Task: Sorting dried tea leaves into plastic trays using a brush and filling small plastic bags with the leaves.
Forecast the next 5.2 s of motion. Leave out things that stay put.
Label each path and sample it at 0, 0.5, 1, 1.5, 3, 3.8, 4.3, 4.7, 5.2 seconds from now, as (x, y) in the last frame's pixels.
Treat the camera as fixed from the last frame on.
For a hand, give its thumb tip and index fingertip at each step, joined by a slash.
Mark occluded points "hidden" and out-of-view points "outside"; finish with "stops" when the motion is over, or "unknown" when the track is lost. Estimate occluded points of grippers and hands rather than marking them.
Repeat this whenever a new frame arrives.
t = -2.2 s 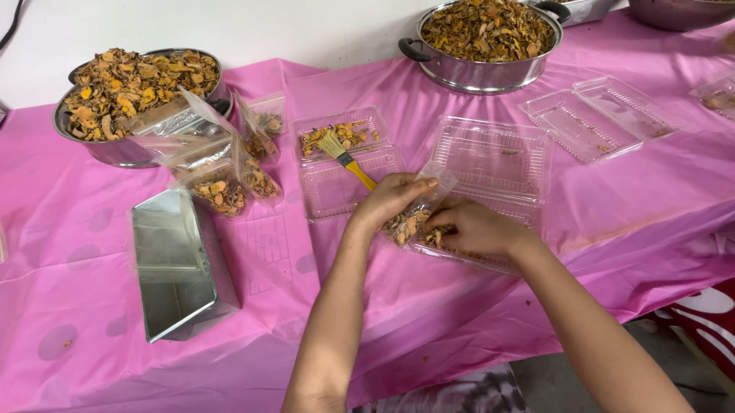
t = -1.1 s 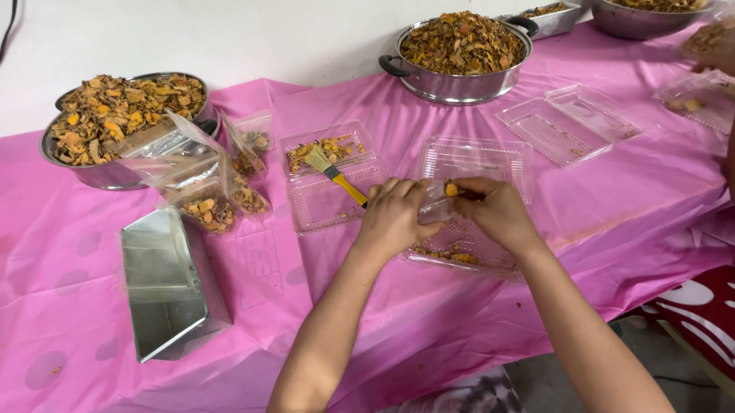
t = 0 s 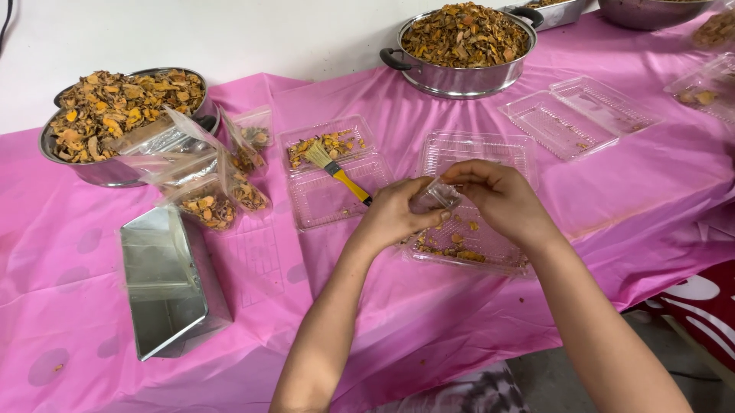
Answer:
small clear zip bag of dried leaves: (434, 200) (419, 212) (418, 243) (407, 218) (403, 213) (405, 217) (410, 217) (434, 197) (415, 204)
left hand: (448, 220)/(437, 181) (434, 207)/(434, 171) (448, 231)/(443, 221) (426, 191)/(430, 194) (416, 183)/(419, 193) (417, 189)/(419, 195) (432, 195)/(429, 184) (446, 221)/(434, 173) (425, 191)/(425, 166)
right hand: (466, 187)/(445, 171) (491, 199)/(470, 184) (455, 261)/(440, 249) (416, 233)/(422, 222) (442, 249)/(405, 237) (431, 255)/(410, 248) (457, 227)/(445, 220) (466, 189)/(453, 168) (496, 202)/(484, 187)

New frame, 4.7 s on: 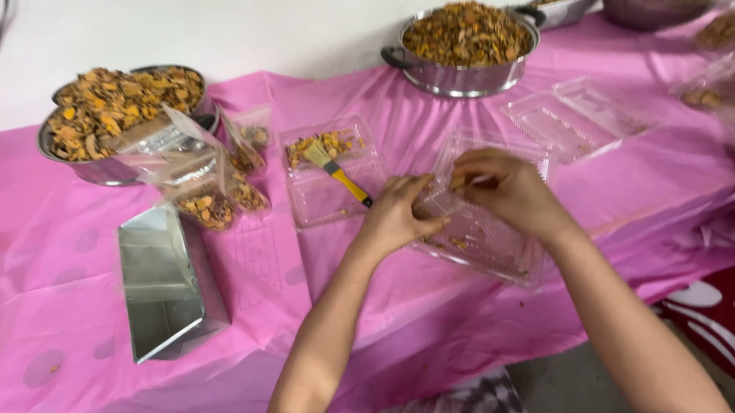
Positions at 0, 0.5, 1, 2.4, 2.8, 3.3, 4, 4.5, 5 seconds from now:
small clear zip bag of dried leaves: (432, 202) (413, 210) (414, 241) (408, 227) (406, 224) (404, 224) (402, 219) (410, 190) (418, 196)
large clear plastic clamshell tray: (488, 209) (488, 209) (478, 199) (479, 196) (479, 196) (494, 216) (502, 224) (507, 214) (507, 214)
left hand: (444, 226)/(432, 178) (423, 197)/(423, 171) (435, 215)/(430, 223) (419, 195)/(421, 203) (418, 193)/(421, 202) (418, 193)/(416, 208) (412, 191)/(413, 200) (424, 208)/(400, 168) (434, 214)/(410, 175)
right hand: (464, 195)/(452, 173) (495, 208)/(482, 193) (513, 278)/(503, 264) (440, 233)/(437, 223) (427, 250)/(421, 239) (423, 259)/(418, 248) (414, 244)/(415, 240) (433, 206)/(432, 201) (437, 190)/(423, 177)

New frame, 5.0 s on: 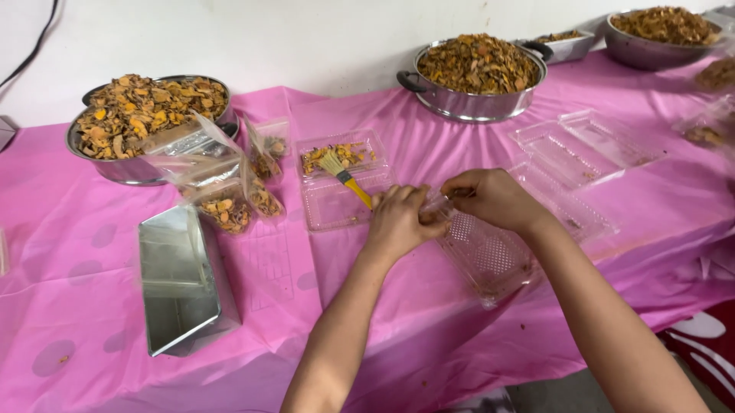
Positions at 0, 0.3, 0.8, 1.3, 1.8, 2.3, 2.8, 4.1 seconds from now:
small clear zip bag of dried leaves: (433, 208) (428, 209) (425, 223) (422, 221) (421, 220) (423, 225) (421, 221) (419, 216)
left hand: (448, 226)/(425, 188) (446, 220)/(427, 186) (435, 199)/(431, 200) (432, 197)/(430, 199) (437, 195)/(435, 202) (432, 200)/(434, 205) (434, 200)/(432, 199) (446, 215)/(432, 186)
right hand: (453, 202)/(439, 190) (456, 193)/(443, 184) (447, 246)/(436, 231) (442, 234)/(434, 222) (435, 239)/(428, 232) (438, 239)/(436, 232) (438, 236)/(436, 236) (465, 223)/(456, 217)

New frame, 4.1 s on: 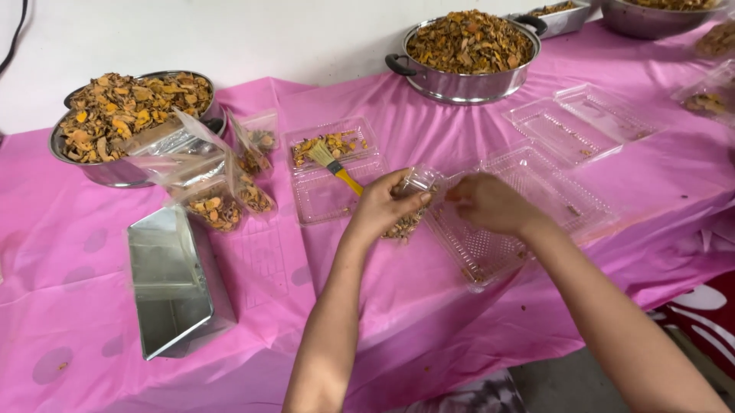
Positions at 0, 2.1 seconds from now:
left hand: (439, 202)/(423, 172) (464, 386)/(482, 377)
right hand: (459, 209)/(450, 203) (549, 337)/(563, 342)

